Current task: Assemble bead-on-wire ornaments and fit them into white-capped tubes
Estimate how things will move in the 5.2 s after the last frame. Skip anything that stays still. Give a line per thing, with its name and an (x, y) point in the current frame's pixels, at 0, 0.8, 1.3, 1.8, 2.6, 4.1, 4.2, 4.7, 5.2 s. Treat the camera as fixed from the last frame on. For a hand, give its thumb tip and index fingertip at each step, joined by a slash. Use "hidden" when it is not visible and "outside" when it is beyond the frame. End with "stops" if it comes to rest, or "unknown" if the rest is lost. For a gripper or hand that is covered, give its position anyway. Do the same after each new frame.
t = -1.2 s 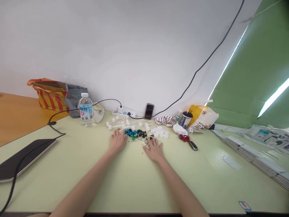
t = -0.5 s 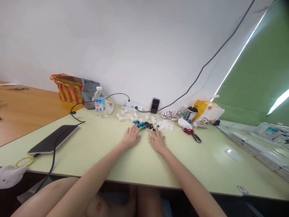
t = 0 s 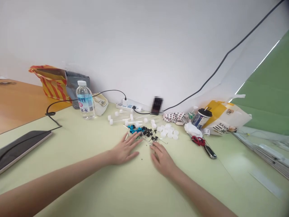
green bead: hidden hidden hidden hidden hidden (131, 144) (133, 144) (134, 153) (135, 156)
left hand: (137, 155)/(144, 141) (137, 143)/(140, 141) (136, 143)/(140, 143) (137, 141)/(136, 138) (133, 139)/(131, 134) (132, 148)/(135, 144) (132, 151)/(137, 145) (134, 158)/(138, 153) (135, 161)/(139, 155)
right hand: (154, 158)/(150, 149) (164, 158)/(157, 151) (161, 153)/(157, 149) (153, 149)/(151, 147) (153, 153)/(149, 147) (145, 143)/(142, 144) (146, 143)/(144, 144) (146, 146)/(143, 148) (143, 149)/(141, 150)

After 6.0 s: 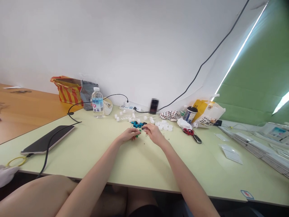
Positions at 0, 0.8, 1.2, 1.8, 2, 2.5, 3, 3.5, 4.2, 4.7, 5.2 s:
green bead: (137, 137) (136, 134) (136, 134) (139, 133) (140, 133) (142, 137) (142, 136) (142, 137) (144, 137) (147, 137) (147, 138)
left hand: (141, 133)/(141, 135) (139, 130)/(138, 132) (139, 130)/(138, 132) (139, 133)/(140, 132) (139, 135)/(142, 133) (142, 138)/(145, 136) (143, 139)/(143, 137) (144, 140)/(140, 137) (146, 141)/(142, 137) (151, 142)/(144, 137) (151, 141)/(145, 137)
right hand: (146, 131)/(142, 130) (148, 145)/(143, 142) (149, 145)/(143, 143) (148, 144)/(142, 144) (148, 141)/(143, 140) (147, 137)/(143, 135) (148, 138)/(143, 137) (147, 139)/(143, 137) (148, 138)/(148, 139) (151, 136)/(151, 140) (151, 138)/(150, 139)

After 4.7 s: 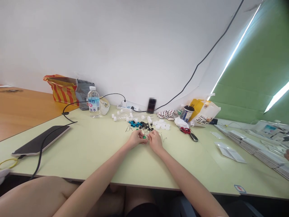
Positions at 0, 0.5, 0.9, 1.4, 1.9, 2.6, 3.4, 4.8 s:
green bead: (144, 137) (144, 137) (145, 137) (145, 137) (145, 137) (134, 132) (123, 127) hidden
thin metal wire pin: (145, 134) (145, 134) (146, 134) (147, 134) (147, 135) (137, 131) (127, 127) hidden
left hand: (149, 141)/(142, 136) (149, 141)/(142, 136) (149, 141)/(142, 137) (149, 140)/(143, 137) (149, 140)/(144, 137) (131, 124)/(130, 124) (128, 128)/(128, 127) (124, 125)/(125, 123)
right hand: (149, 135)/(148, 139) (149, 137)/(148, 138) (148, 136)/(148, 140) (149, 138)/(147, 138) (149, 137)/(148, 140) (151, 136)/(151, 137) (148, 135)/(146, 135) (153, 130)/(151, 131)

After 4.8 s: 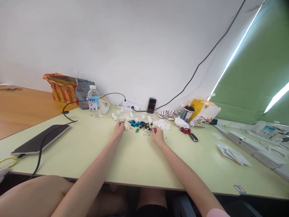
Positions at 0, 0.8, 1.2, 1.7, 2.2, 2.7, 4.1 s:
green bead: hidden (128, 125) (137, 130) (137, 131) (137, 129) (139, 130) (140, 133)
black bead: hidden (145, 126) (140, 133) (139, 133) (142, 133) stops
left hand: (124, 124)/(125, 122) (128, 122)/(131, 122) (137, 129)/(139, 129) (137, 131)/(139, 130) (138, 132)/(140, 129) (140, 132)/(138, 130) (142, 136)/(139, 133)
right hand: (153, 130)/(151, 130) (145, 126)/(144, 127) (140, 134)/(137, 133) (139, 135)/(138, 134) (143, 131)/(142, 131) (144, 130)/(144, 129) (143, 129)/(143, 135)

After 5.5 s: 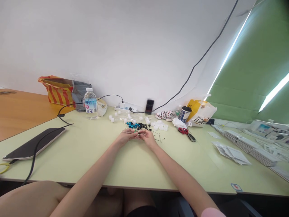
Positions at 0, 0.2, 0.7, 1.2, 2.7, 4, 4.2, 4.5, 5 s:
right hand: (140, 134)/(140, 133) (139, 134)/(139, 134) (140, 133)/(141, 134) (140, 133)/(140, 133) (145, 127)/(139, 135) (141, 131)/(138, 133) (141, 131)/(138, 132) (140, 132)/(138, 133) (140, 135)/(137, 134)

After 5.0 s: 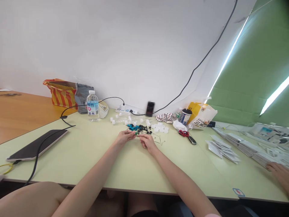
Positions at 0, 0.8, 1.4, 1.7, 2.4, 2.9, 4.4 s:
green bead: (136, 133) (136, 134) (137, 134) (137, 134) (142, 135) (145, 136) (151, 135)
thin metal wire pin: (138, 134) (137, 134) (139, 134) (139, 134) (142, 135) (142, 134) (148, 137)
black bead: (138, 133) (138, 134) (138, 134) (138, 134) (143, 137) (142, 137) (149, 136)
clear tube with white cap: hidden hidden hidden hidden hidden (135, 119) (140, 136)
left hand: (136, 133)/(134, 133) (136, 133)/(135, 134) (136, 133)/(135, 134) (136, 133)/(135, 134) (140, 132)/(140, 132) (140, 124)/(138, 122) (144, 137)/(143, 136)
right hand: (140, 137)/(138, 136) (140, 139)/(137, 136) (141, 139)/(138, 133) (141, 138)/(139, 133) (141, 136)/(141, 133) (142, 135)/(143, 135) (158, 125)/(158, 132)

